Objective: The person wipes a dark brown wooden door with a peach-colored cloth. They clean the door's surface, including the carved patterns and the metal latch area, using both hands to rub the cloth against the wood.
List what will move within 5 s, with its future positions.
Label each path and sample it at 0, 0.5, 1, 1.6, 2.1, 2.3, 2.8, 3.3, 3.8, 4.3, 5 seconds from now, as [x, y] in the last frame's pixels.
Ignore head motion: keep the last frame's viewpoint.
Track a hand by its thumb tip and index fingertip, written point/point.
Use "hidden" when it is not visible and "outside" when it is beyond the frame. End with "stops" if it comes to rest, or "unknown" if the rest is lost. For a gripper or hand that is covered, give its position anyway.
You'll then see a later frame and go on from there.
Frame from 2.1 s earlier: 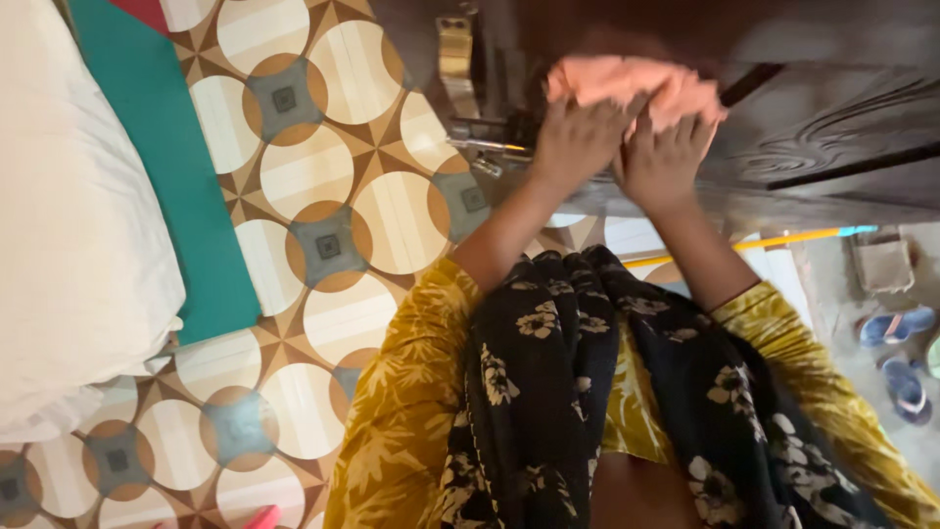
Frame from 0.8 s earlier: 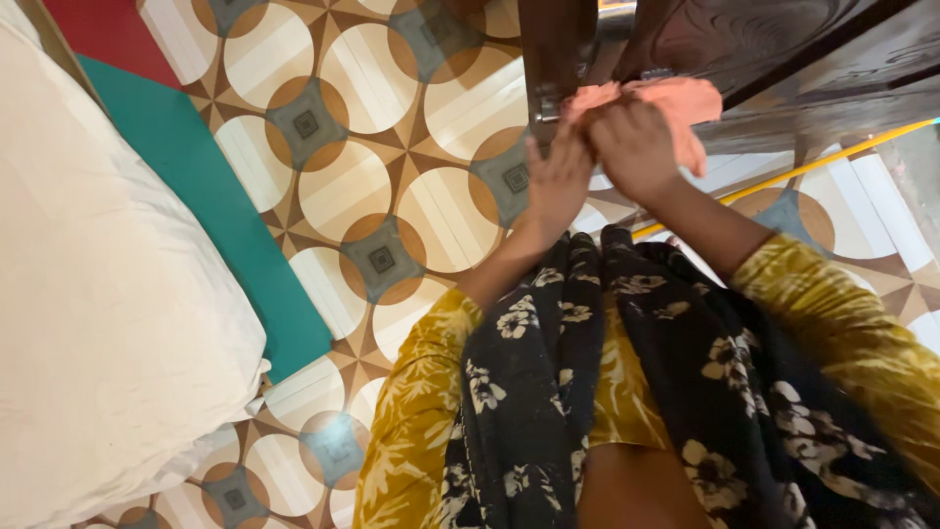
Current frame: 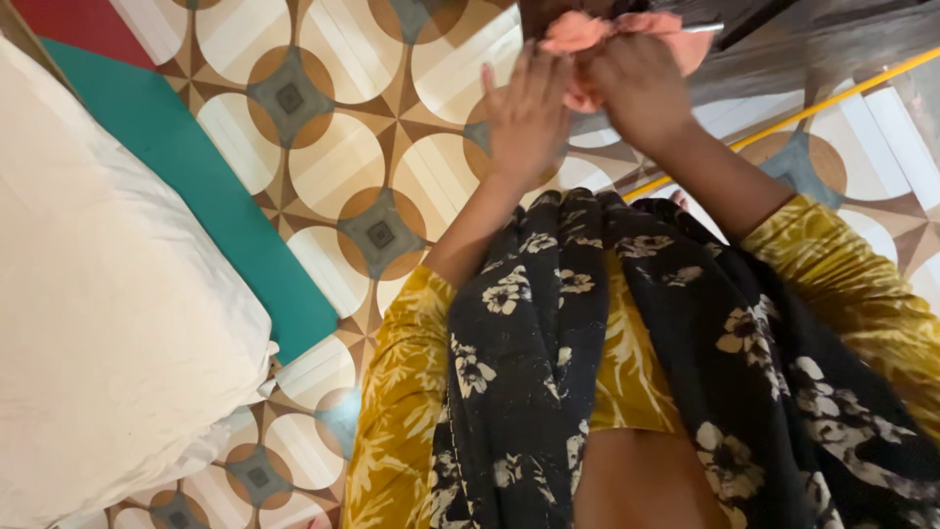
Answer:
peach-colored cloth: [624, 47] [636, 39] [584, 43] [624, 14] [553, 26] [603, 16] [613, 13] outside outside [663, 54] [731, 35]
left hand: [560, 105]/[561, 50] [609, 86]/[620, 44] [530, 93]/[529, 63] [598, 61]/[602, 38] [540, 63]/[541, 21] [628, 41]/[632, 6] [572, 56]/[580, 13] [569, 31]/[571, 7] outside [669, 59]/[679, 22] [705, 58]/[740, 29]
right hand: [600, 82]/[591, 58] [629, 89]/[632, 70] [553, 90]/[545, 65] [617, 72]/[612, 43] [571, 69]/[566, 45] [640, 55]/[637, 29] [589, 64]/[587, 28] [581, 50]/[574, 8] outside [666, 124]/[680, 72] [722, 73]/[733, 45]

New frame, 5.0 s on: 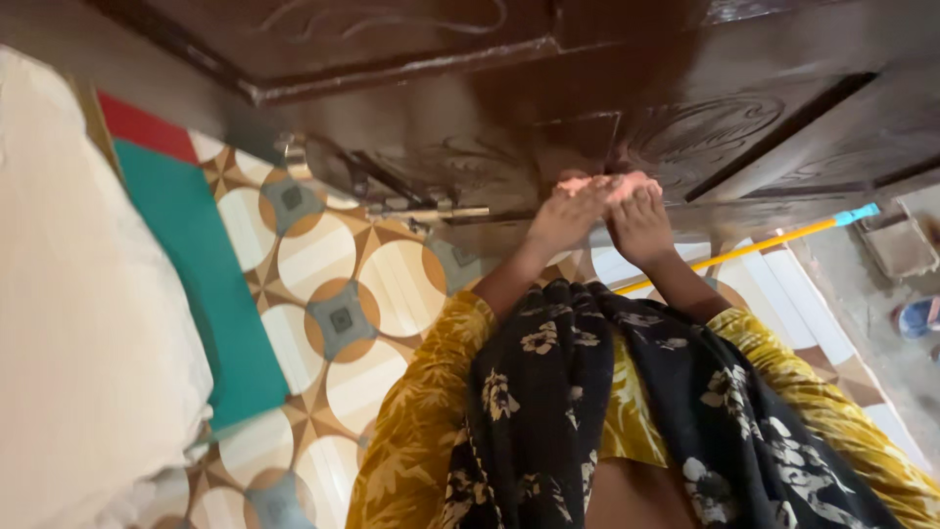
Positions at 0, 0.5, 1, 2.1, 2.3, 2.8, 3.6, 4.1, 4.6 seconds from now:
peach-colored cloth: [611, 188] [769, 90] [671, 150] [670, 123] [640, 181] [655, 140] [756, 110] [733, 138] [903, 46]
left hand: [592, 202]/[614, 185] [681, 152]/[719, 114] [651, 200]/[679, 174] [674, 157]/[690, 127] [651, 206]/[660, 175] [665, 176]/[674, 153] [735, 143]/[767, 101] [722, 162]/[751, 130] [859, 83]/[923, 40]
right hand: [608, 216]/[615, 196] [710, 107]/[735, 81] [658, 176]/[690, 145] [664, 173]/[689, 139] [651, 218]/[664, 185] [649, 184]/[689, 155] [717, 143]/[784, 108] [711, 186]/[757, 140] [841, 77]/[886, 37]

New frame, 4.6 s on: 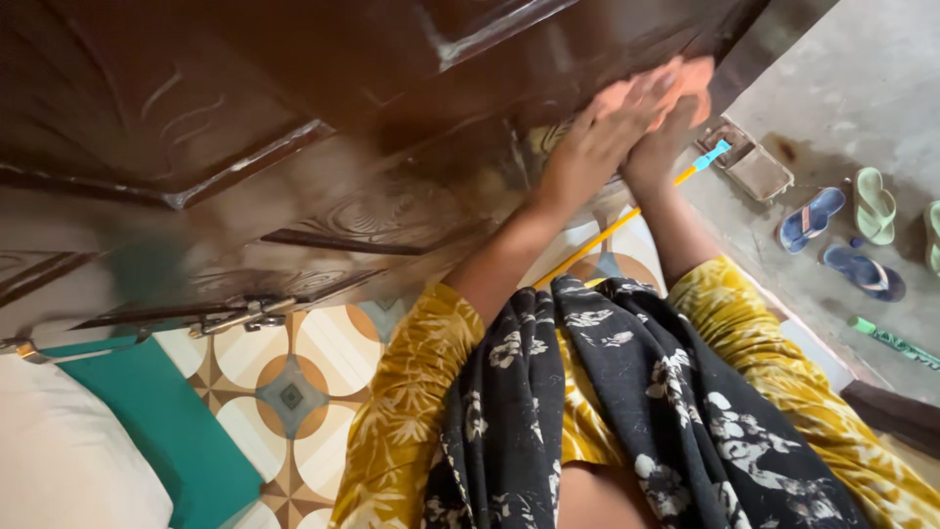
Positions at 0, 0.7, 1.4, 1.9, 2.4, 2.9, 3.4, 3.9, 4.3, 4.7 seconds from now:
peach-colored cloth: [661, 94] [615, 242] [574, 250] [620, 241] [592, 255] [606, 228] [553, 198] [542, 207] [570, 185] [541, 229]
left hand: [625, 129]/[658, 95] [611, 248]/[617, 207] [558, 299]/[566, 286] [612, 293]/[616, 296] [576, 257]/[587, 250] [607, 240]/[623, 225] [550, 214]/[580, 187] [558, 225]/[567, 191] [592, 191]/[620, 163] [563, 239]/[577, 209]
right hand: [629, 116]/[657, 83] [608, 236]/[610, 223] [578, 271]/[586, 260] [603, 267]/[651, 278] [705, 249]/[699, 200] [673, 239]/[688, 222] [557, 240]/[575, 199] [566, 233]/[575, 191] [598, 209]/[628, 173] [564, 257]/[581, 216]

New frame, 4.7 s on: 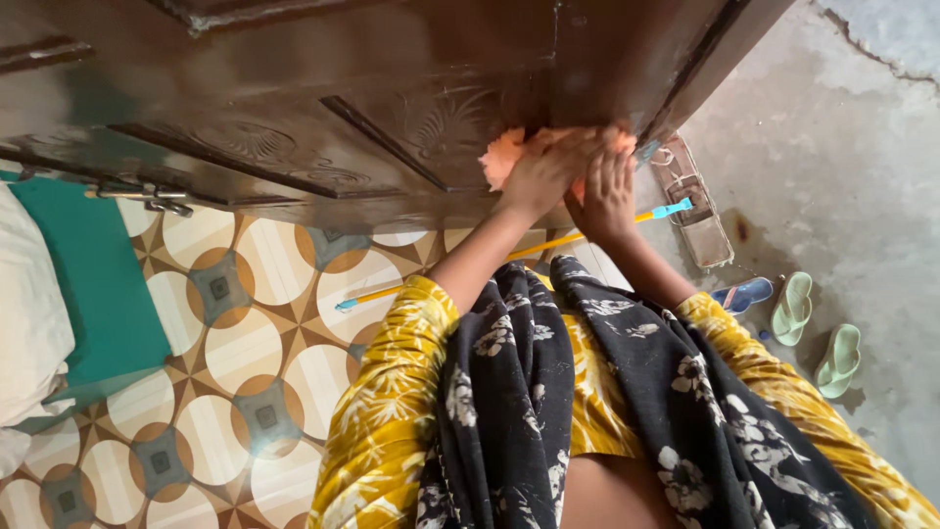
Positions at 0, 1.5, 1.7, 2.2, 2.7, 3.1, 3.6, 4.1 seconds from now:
peach-colored cloth: [558, 153] [573, 139] [570, 142] [609, 86] [659, 41] [787, 92] outside outside
left hand: [577, 168]/[602, 137] [561, 151]/[577, 109] [552, 158]/[568, 119] [585, 93]/[620, 46] [600, 111]/[641, 56] [726, 131]/[796, 81] [760, 40]/outside outside
right hand: [571, 190]/[601, 152] [572, 143]/[588, 105] [562, 152]/[578, 119] [602, 61]/[663, 24] [662, 76]/[683, 40] [777, 136]/[819, 110] outside outside

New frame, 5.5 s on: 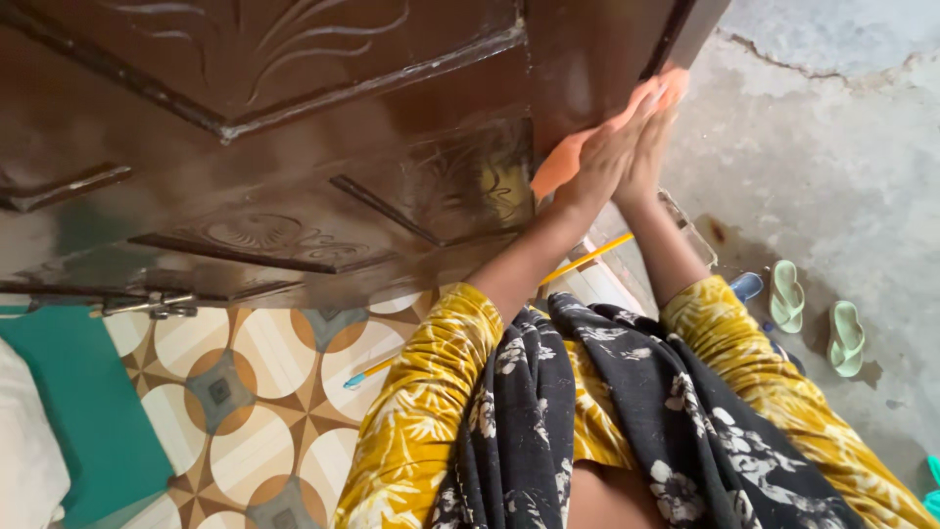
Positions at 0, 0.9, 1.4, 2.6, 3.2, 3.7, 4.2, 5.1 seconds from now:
peach-colored cloth: [611, 129] [617, 166] [592, 187] [638, 199] [524, 236] [380, 262] [437, 261] [501, 290]
left hand: [630, 120]/[665, 87] [634, 158]/[651, 120] [603, 212]/[633, 180] [596, 245]/[615, 213] [466, 258]/[469, 228] [323, 272]/[312, 245] [402, 286]/[405, 258] [475, 313]/[485, 296]
right hand: [618, 127]/[663, 89] [633, 132]/[703, 100] [587, 207]/[638, 173] [617, 218]/[667, 189] [501, 253]/[511, 215] [338, 269]/[320, 248] [417, 278]/[422, 260] [508, 300]/[512, 290]

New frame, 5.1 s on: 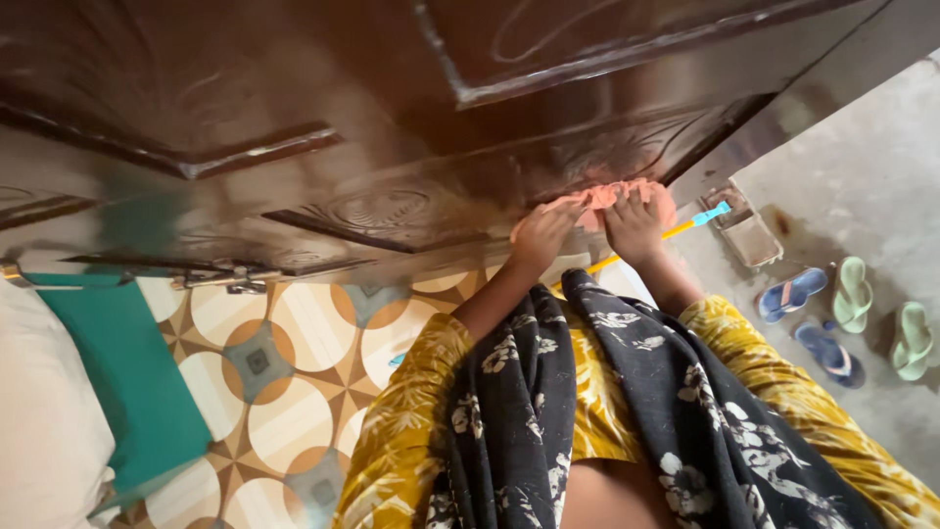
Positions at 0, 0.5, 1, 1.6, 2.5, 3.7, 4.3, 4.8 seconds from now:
peach-colored cloth: [596, 203] [628, 205] [540, 199] [492, 222] [553, 232] [493, 251] [478, 203] [499, 251]
left hand: [570, 231]/[580, 211] [605, 238]/[611, 219] [541, 225]/[545, 199] [466, 249]/[464, 223] [514, 260]/[522, 234] [485, 278]/[484, 244] [449, 238]/[448, 217] [467, 267]/[485, 247]
right hand: [603, 213]/[608, 201] [620, 219]/[626, 196] [551, 228]/[555, 198] [489, 241]/[489, 215] [541, 251]/[547, 235] [496, 278]/[500, 246] [457, 234]/[476, 207] [467, 277]/[494, 244]

